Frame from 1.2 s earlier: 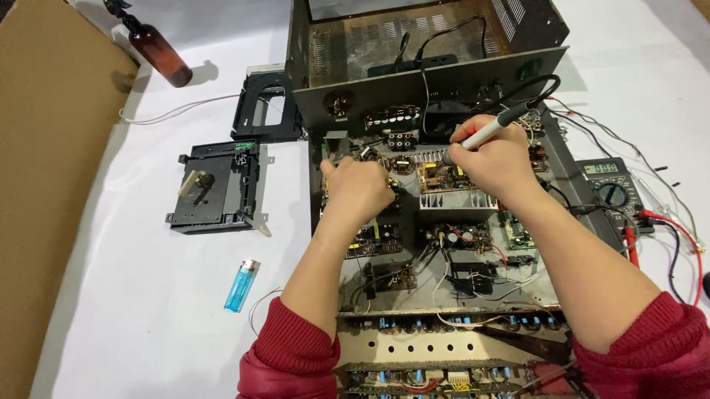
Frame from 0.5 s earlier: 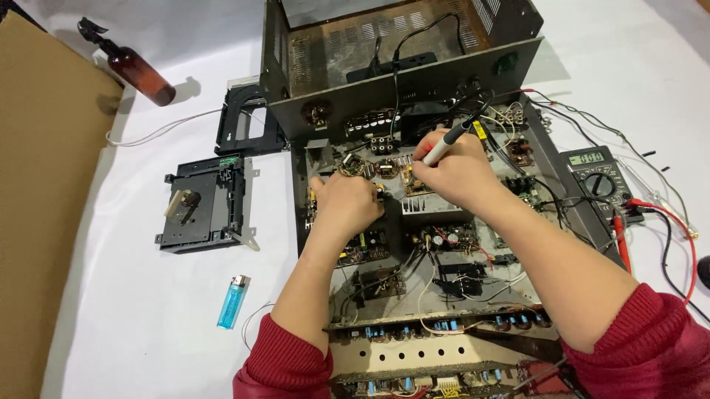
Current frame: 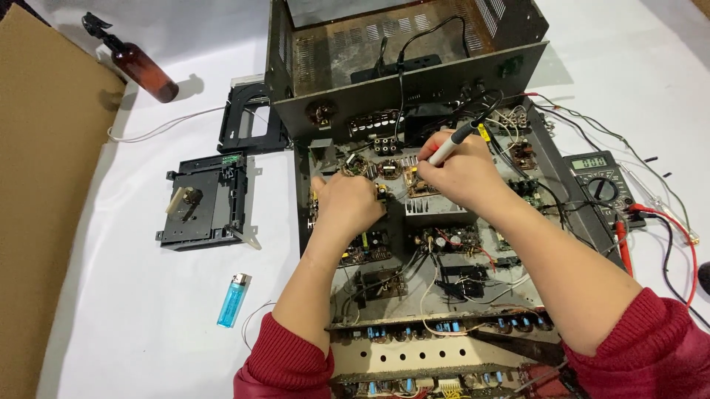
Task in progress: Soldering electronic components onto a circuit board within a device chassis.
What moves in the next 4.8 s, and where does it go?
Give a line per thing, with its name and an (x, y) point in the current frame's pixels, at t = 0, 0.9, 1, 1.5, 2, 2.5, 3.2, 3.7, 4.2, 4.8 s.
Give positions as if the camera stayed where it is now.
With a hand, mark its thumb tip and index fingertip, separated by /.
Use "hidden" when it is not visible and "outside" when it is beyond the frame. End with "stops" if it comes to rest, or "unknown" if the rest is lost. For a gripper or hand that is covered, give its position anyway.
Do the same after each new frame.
white and black soldering iron: (446, 149) (469, 134) (467, 134) (458, 140) (457, 141) (463, 137) (466, 136) (462, 139) stops
left hand: (374, 206)/(366, 216) (370, 203)/(367, 209) (376, 199)/(373, 204) (386, 205)/(380, 212) (389, 204)/(380, 213) (389, 204)/(381, 209) (405, 194)/(396, 195) (406, 193)/(394, 195) (402, 195)/(390, 195) (399, 195)/(389, 199)
right hand: (423, 166)/(422, 163) (438, 148)/(437, 143) (441, 150)/(439, 144) (436, 156)/(436, 151) (435, 159)/(433, 155) (436, 157)/(437, 152) (446, 149)/(443, 146) (441, 152)/(440, 150) stops

